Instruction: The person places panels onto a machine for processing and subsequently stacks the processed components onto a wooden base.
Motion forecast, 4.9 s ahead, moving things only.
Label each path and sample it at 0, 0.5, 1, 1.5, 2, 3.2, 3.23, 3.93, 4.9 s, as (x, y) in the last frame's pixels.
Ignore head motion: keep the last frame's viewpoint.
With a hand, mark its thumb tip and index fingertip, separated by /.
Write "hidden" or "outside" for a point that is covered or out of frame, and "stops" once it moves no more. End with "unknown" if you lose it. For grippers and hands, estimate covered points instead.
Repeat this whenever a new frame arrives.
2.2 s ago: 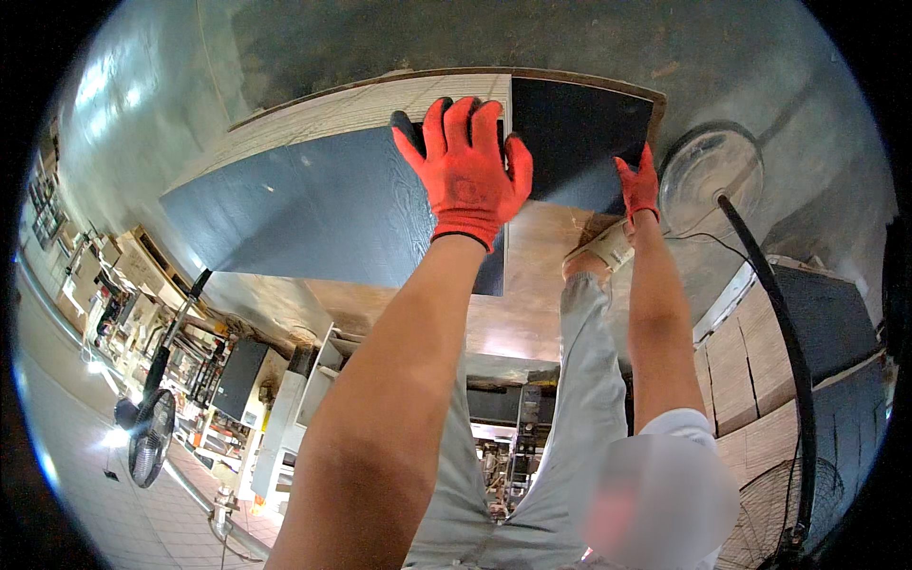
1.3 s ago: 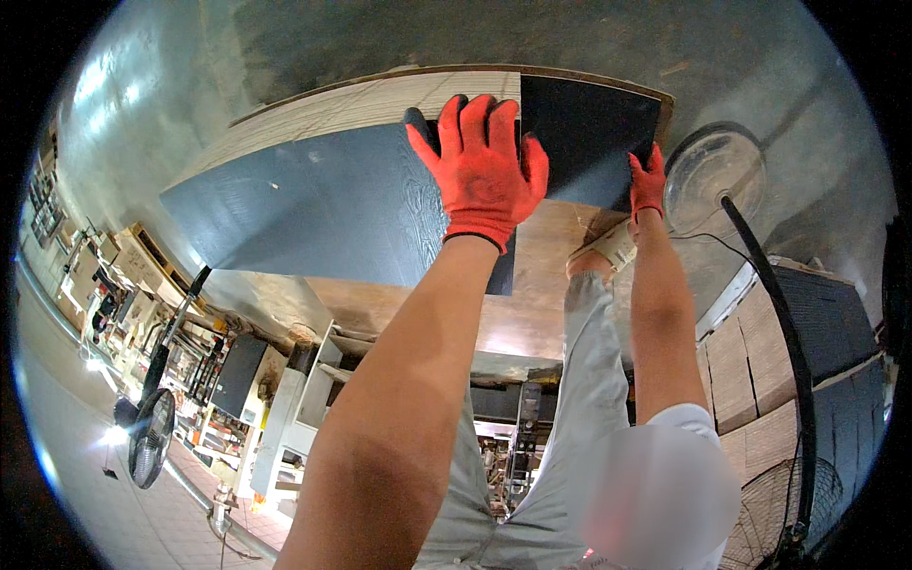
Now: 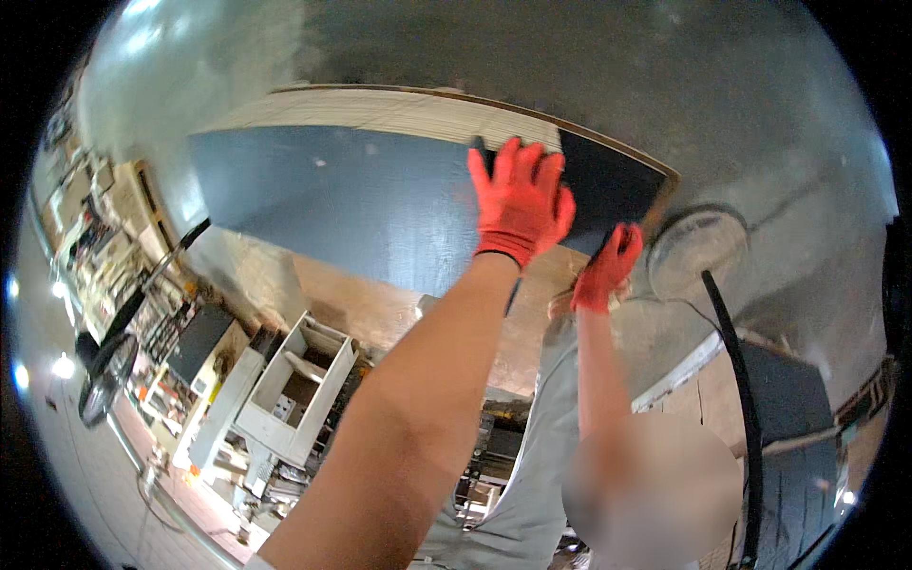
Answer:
left hand: (563, 191)/(556, 161) (578, 193)/(567, 162) (572, 180)/(557, 146) (448, 333)/(437, 287) (522, 486)/(544, 478) unknown
right hand: (617, 229)/(630, 225) (516, 244)/(525, 231) (536, 225)/(538, 218) (595, 410)/(592, 398) (594, 436)/(597, 426) (503, 493)/(505, 485) (504, 495)/(506, 487) (535, 535)/(542, 529) (492, 496)/(498, 491)

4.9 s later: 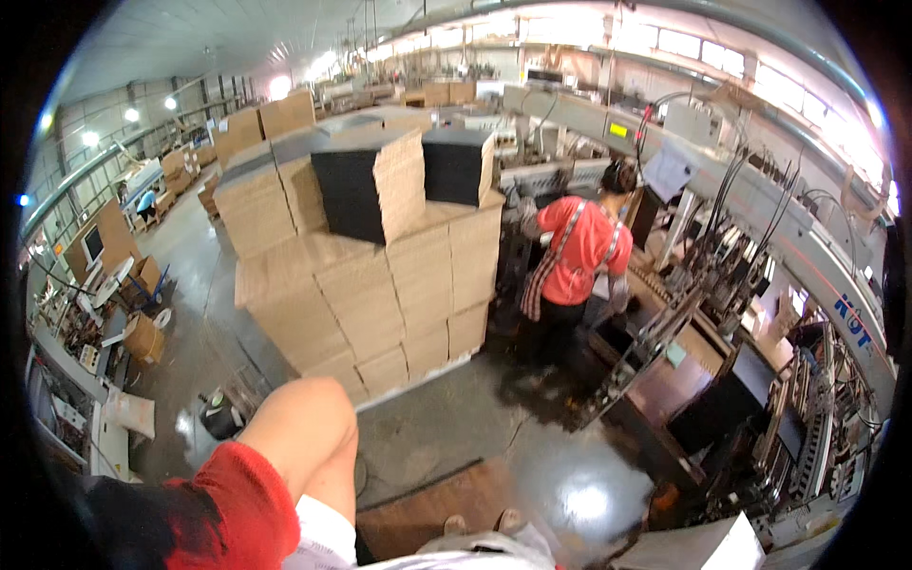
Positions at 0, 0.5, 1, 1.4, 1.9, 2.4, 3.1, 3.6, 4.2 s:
right hand: (535, 503)/(533, 498) (540, 527)/(540, 521) outside outside (652, 563)/(652, 561) (714, 538)/(712, 539) (754, 472)/(757, 479) stops

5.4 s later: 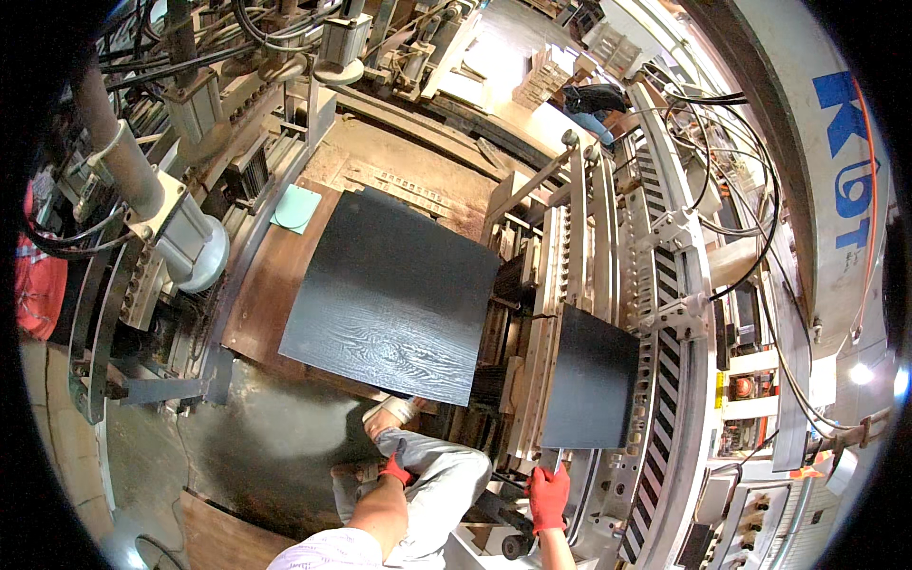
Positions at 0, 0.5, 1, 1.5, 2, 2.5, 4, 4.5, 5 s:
black wood-grain panel: (593, 382) (593, 382) (593, 382) (593, 382) (593, 382) (593, 382) (630, 561) outside outside
black wood-grain panel: (395, 292) (395, 292) (395, 292) (395, 292) (390, 292) (345, 328) (379, 310) (362, 311) (352, 320)
left hand: (409, 473)/(397, 449) (401, 459)/(394, 439) (258, 342)/(254, 324) (268, 286)/(254, 268) (286, 296)/(269, 291) (273, 382)/(275, 365) (288, 300)/(285, 291) (300, 299)/(290, 287) (277, 296)/(269, 286)
right hand: (537, 471)/(540, 468) (532, 462)/(536, 457) (525, 455)/(527, 450) (515, 442)/(519, 432) (523, 450)/(525, 440) (546, 468)/(552, 466) (510, 566)/(528, 565) outside outside

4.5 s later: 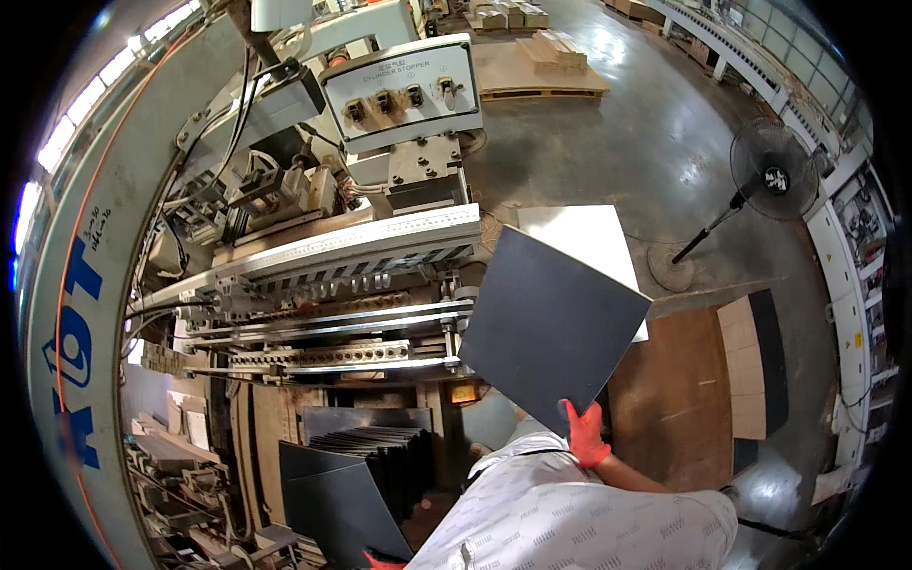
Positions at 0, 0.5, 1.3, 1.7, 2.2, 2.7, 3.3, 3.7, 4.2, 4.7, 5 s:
black wood-grain panel: (553, 328) (579, 297) (561, 297) stops
black wood-grain panel: (342, 513) (349, 517) (326, 355) (330, 341) (322, 342) (320, 339) (322, 346) stops
black wood-grain panel: (306, 460) (306, 460) (306, 460) (306, 460) (306, 460) (306, 460) (306, 460) (306, 460) (326, 492) stops
left hand: (360, 538)/(360, 541) (363, 551)/(365, 553) (321, 397)/(314, 408) (325, 377)/(326, 395) (341, 394)/(315, 420) (374, 358)/(335, 370) (375, 359)/(339, 368) (358, 461)/(336, 463) (372, 524)/(368, 541) (371, 523)/(366, 533) (385, 521)/(383, 524)
right hand: (561, 404)/(560, 395) (633, 326)/(637, 324) (406, 375)/(411, 368) (416, 370)/(423, 365) (408, 372)/(415, 368) (412, 363)/(418, 356) (413, 361)/(418, 354) (418, 342)/(424, 337) (405, 336)/(410, 334) (418, 343)/(423, 342) (419, 343)/(428, 341)

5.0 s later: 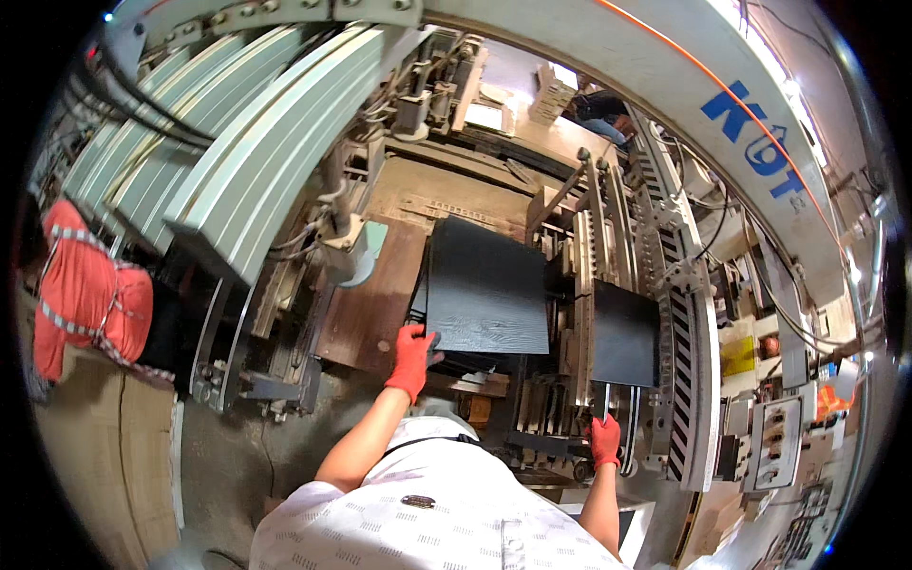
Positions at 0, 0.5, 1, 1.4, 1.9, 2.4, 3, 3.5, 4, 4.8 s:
black wood-grain panel: (487, 289) (484, 305) (481, 305) (487, 304) (487, 304) (487, 304) (487, 304) (487, 304) (469, 307) (474, 307)
left hand: (432, 332)/(424, 325) (434, 345)/(433, 339) (432, 348)/(429, 336) (395, 326)/(391, 313) (382, 306)/(417, 300) (441, 319)/(441, 298) (478, 326)/(469, 282) (428, 316)/(432, 299) (423, 342)/(424, 341) (425, 340)/(428, 333)

